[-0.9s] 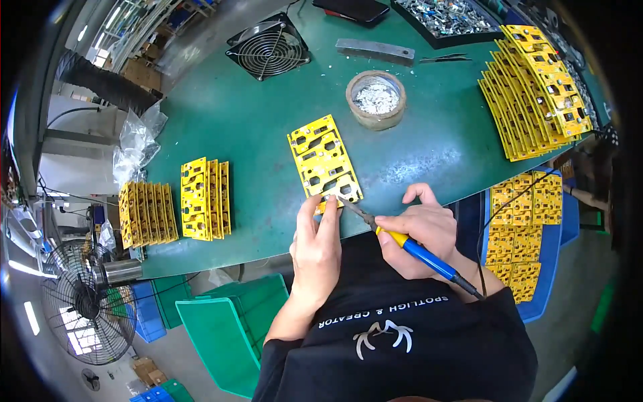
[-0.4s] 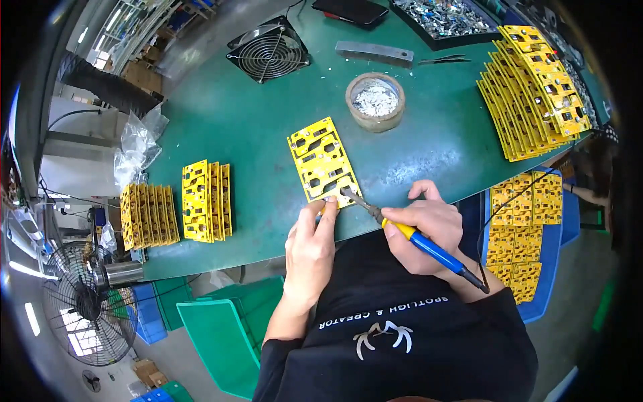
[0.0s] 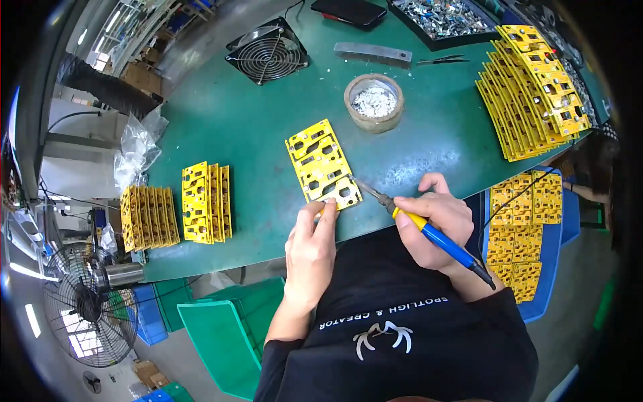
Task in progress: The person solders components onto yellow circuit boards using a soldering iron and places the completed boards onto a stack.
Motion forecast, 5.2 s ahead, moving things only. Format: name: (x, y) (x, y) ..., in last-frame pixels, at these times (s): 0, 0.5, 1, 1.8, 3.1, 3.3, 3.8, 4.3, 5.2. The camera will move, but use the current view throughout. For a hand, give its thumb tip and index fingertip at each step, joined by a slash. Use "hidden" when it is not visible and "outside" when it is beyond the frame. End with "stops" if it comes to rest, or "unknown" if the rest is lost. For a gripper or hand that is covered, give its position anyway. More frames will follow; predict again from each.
yellow circuit board: (323, 167) (334, 190) (331, 198) (341, 195) (340, 194) (340, 193) (341, 194) (340, 193) (326, 172)
blue and yellow soldering iron: (426, 229) (432, 226) (431, 225) (426, 177) (411, 232) (409, 231) (407, 232) (432, 206) (412, 248)
left hand: (328, 225)/(332, 200) (338, 210)/(339, 195) (310, 180)/(311, 167) (325, 216)/(314, 210) (343, 204)/(340, 195) (344, 204)/(342, 195) (342, 208)/(339, 190) (342, 208)/(340, 189) (326, 223)/(324, 217)
right hand: (399, 217)/(396, 203) (406, 213)/(404, 197) (405, 212)/(405, 197) (406, 168)/(408, 144) (383, 222)/(385, 211) (381, 222)/(383, 211) (381, 222)/(382, 212) (407, 192)/(408, 176) (391, 237)/(387, 227)

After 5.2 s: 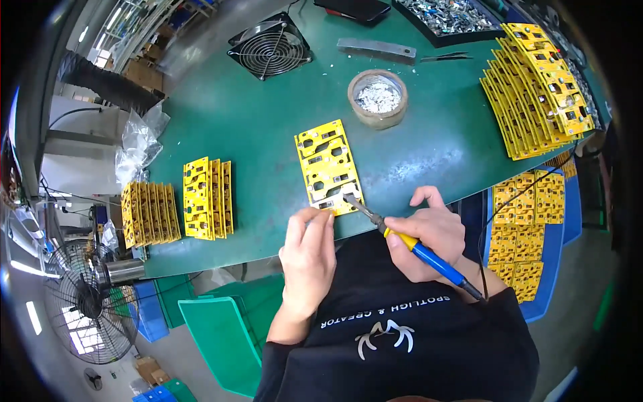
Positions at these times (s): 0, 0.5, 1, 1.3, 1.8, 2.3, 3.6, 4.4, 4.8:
yellow circuit board: (329, 169) (329, 170) (329, 169) (328, 170) (328, 170) (342, 181) (382, 169) (564, 74) (563, 72)
blue and yellow soldering iron: (415, 246) (411, 255) (406, 258) (405, 255) (422, 241) (428, 187) (417, 194) (579, 126) (584, 130)
left hand: (328, 220)/(326, 214) (341, 225)/(339, 215) (339, 226)/(337, 212) (329, 223)/(335, 205) (329, 225)/(335, 206) (370, 237)/(369, 220) (318, 221)/(318, 215) (313, 219)/(313, 214) (305, 221)/(303, 215)
right hand: (394, 234)/(389, 225) (387, 244)/(384, 235) (384, 244)/(380, 236) (383, 243)/(379, 235) (398, 227)/(393, 217) (405, 175)/(409, 153) (383, 218)/(406, 156) (544, 110)/(588, 85) (550, 109)/(589, 88)

